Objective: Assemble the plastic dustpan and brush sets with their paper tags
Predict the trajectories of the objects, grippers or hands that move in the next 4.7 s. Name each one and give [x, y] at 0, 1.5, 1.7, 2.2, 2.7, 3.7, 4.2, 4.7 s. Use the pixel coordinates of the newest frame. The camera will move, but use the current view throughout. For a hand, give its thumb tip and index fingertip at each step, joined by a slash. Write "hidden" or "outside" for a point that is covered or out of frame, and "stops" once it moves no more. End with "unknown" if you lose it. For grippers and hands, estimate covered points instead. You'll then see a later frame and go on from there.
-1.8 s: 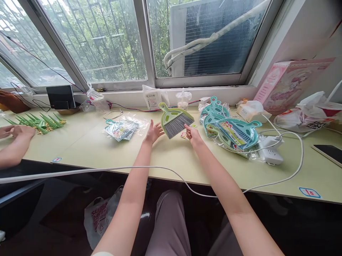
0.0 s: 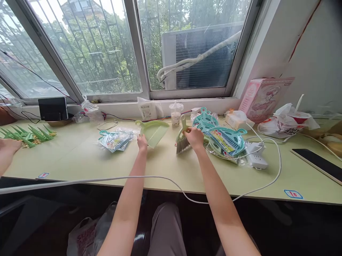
green plastic dustpan: [154, 132] [159, 143] [153, 136] [169, 138] [170, 137] [162, 130] [157, 130] [153, 129]
green brush with gray bristles: [183, 138] [182, 151] [179, 146] [169, 139] [170, 140] [163, 132] [158, 132] [155, 131]
colorful paper tag: [179, 144] [179, 144] [179, 144] [179, 144] [179, 144] [179, 144] [185, 152] [187, 152]
left hand: [144, 132]/[146, 134] [148, 140]/[148, 139] [142, 135]/[142, 131] [165, 136]/[166, 131] [166, 136]/[166, 130] [156, 131]/[156, 131] [156, 135]/[151, 130] [151, 131]/[147, 128]
right hand: [183, 130]/[184, 131] [185, 144]/[186, 143] [181, 135]/[181, 135] [176, 132]/[177, 130] [174, 133]/[176, 132] [183, 135]/[182, 133] [180, 148]/[182, 142] [182, 149]/[181, 143]

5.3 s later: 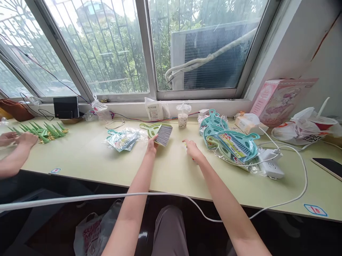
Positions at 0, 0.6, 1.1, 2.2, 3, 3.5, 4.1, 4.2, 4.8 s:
green plastic dustpan: [159, 132] [163, 132] [170, 131] [173, 133] [182, 134] [185, 138] [181, 137] [179, 136] [178, 135]
green brush with gray bristles: [161, 133] [164, 133] [171, 132] [173, 135] [182, 135] [185, 138] [181, 137] [180, 137] [178, 135]
colorful paper tag: [188, 149] [179, 148] [176, 140] [177, 139] [186, 137] [189, 138] [185, 138] [183, 137] [180, 136]
clear plastic bag: [142, 135] [142, 135] [142, 135] [142, 135] [162, 142] [158, 136] [154, 133] [153, 131] [164, 126]
left hand: [158, 133]/[154, 130] [162, 136]/[155, 131] [168, 139]/[164, 129] [172, 141]/[168, 131] [161, 138]/[159, 139] [164, 142]/[162, 138] [158, 135]/[159, 133] [158, 134]/[159, 132] [160, 132]/[150, 126]
right hand: [188, 149]/[183, 141] [178, 145]/[179, 144] [178, 135]/[181, 137] [175, 137]/[178, 136] [185, 138]/[189, 136] [188, 139]/[192, 136] [184, 139]/[187, 136] [183, 139]/[186, 136] [180, 139]/[183, 137]

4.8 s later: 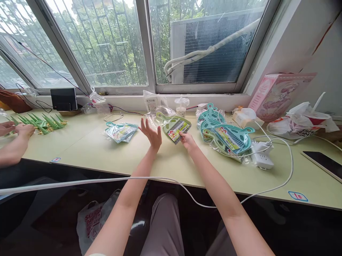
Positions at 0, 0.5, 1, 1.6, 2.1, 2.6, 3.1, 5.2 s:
green plastic dustpan: [175, 128] [172, 124] [175, 124] [176, 125] [178, 126] [179, 126] [168, 123] [172, 122]
green brush with gray bristles: [176, 129] [173, 125] [176, 125] [177, 126] [178, 127] [180, 128] [169, 124] [172, 124]
colorful paper tag: [178, 129] [176, 127] [177, 128] [178, 130] [179, 130] [180, 131] [171, 126] [172, 126]
clear plastic bag: [162, 119] [166, 122] [172, 124] [173, 125] [176, 125] [177, 126] [166, 123] [172, 122]
left hand: [158, 125]/[148, 118] [158, 123]/[174, 126] [173, 131]/[169, 125] [175, 135]/[172, 126] [177, 135]/[171, 126] [179, 135]/[174, 129] [168, 130]/[165, 127] [164, 127]/[162, 125]
right hand: [178, 132]/[180, 130] [177, 130]/[179, 128] [178, 131]/[180, 129] [179, 130]/[182, 128] [181, 132]/[182, 130] [182, 132]/[184, 131] [182, 126]/[182, 126] [184, 125]/[194, 122]

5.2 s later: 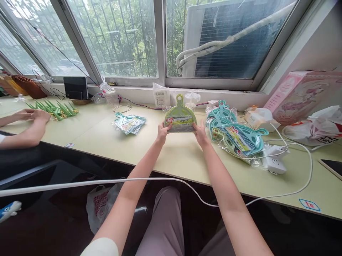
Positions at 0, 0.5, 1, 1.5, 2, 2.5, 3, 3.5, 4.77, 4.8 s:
green plastic dustpan: [180, 117] [123, 120] stops
green brush with gray bristles: [180, 119] [125, 121] stops
colorful paper tag: [180, 122] [125, 122] stops
clear plastic bag: [180, 118] [121, 119] stops
teal plastic dustpan: [246, 139] [246, 139] [246, 139] [232, 133] [179, 121] [177, 120] [176, 123] [170, 127] [182, 120] [183, 119]
teal brush with blue-gray bristles: [245, 139] [245, 139] [245, 139] [232, 133] [179, 123] [177, 121] [177, 124] [171, 128] [186, 118] [186, 118]
colorful paper tag: [239, 139] [239, 139] [239, 139] [214, 134] [185, 127] [181, 127] [179, 130] [176, 132] [201, 142] [201, 142]
clear plastic bag: hidden [243, 143] [243, 143] [231, 135] [178, 127] [177, 126] [177, 128] [171, 126] [154, 114] [154, 114]
left hand: [172, 122]/[169, 120] [123, 125]/[114, 122] [134, 123]/[131, 115] [173, 128]/[176, 129] unknown
right hand: [193, 122]/[202, 119] [199, 123]/[200, 121] [217, 125]/[219, 115] [211, 125]/[211, 121] [164, 141]/[161, 136] [182, 127]/[184, 128] [181, 127]/[183, 127] [177, 128]/[180, 127] [181, 124]/[183, 117] [181, 125]/[182, 118]

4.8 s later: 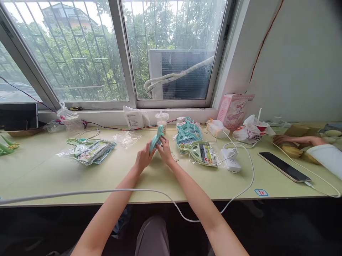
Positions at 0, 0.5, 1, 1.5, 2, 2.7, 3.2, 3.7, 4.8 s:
teal plastic dustpan: [156, 139] [155, 145] [143, 148] [152, 152] [152, 152] [152, 152] [148, 155] [153, 147] [154, 146]
teal brush with blue-gray bristles: [158, 137] [159, 140] [169, 142] [163, 144] [156, 145] [155, 148] stops
left hand: [155, 149]/[153, 141] [152, 147]/[149, 141] [130, 143]/[132, 146] [156, 150]/[157, 142] [160, 154]/[158, 143] [140, 140]/[144, 144] [141, 149]/[143, 148] [148, 142]/[148, 141] [149, 143]/[149, 145]
right hand: [155, 144]/[156, 137] [159, 142]/[160, 141] [174, 133]/[169, 133] [164, 140]/[164, 137] [159, 144]/[157, 138] [164, 140]/[164, 142] [166, 141]/[166, 141] [163, 141]/[165, 140] [169, 138]/[166, 141]

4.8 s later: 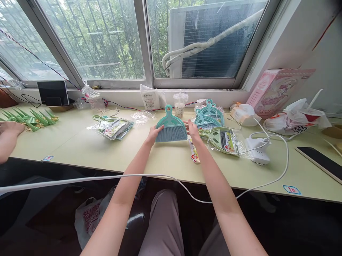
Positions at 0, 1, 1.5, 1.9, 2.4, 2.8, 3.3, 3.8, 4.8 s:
teal plastic dustpan: [171, 127] [159, 127] [172, 124] [170, 121] [167, 121] [169, 121] [171, 121] [172, 122] [178, 121]
teal brush with blue-gray bristles: [171, 129] [159, 130] [171, 126] [169, 123] [167, 123] [169, 123] [171, 123] [173, 124] [178, 123]
colorful paper tag: [194, 152] [168, 151] [173, 135] [170, 130] [168, 126] [170, 129] [172, 127] [175, 128] [182, 124]
clear plastic bag: [143, 117] [143, 117] [143, 117] [143, 117] [143, 117] [143, 117] [143, 117] [143, 117] [150, 124]
left hand: [165, 124]/[164, 125] [156, 124]/[153, 124] [171, 134]/[165, 125] [167, 130]/[162, 121] [165, 128]/[161, 119] [164, 125]/[162, 121] [167, 129]/[166, 123] [168, 130]/[167, 124] unknown
right hand: [186, 120]/[183, 123] [175, 142]/[180, 140] [181, 127]/[180, 128] [181, 127]/[185, 125] [172, 129]/[176, 126] [174, 128]/[178, 126] [176, 127]/[178, 126] [174, 129]/[177, 127] [181, 126]/[185, 125]

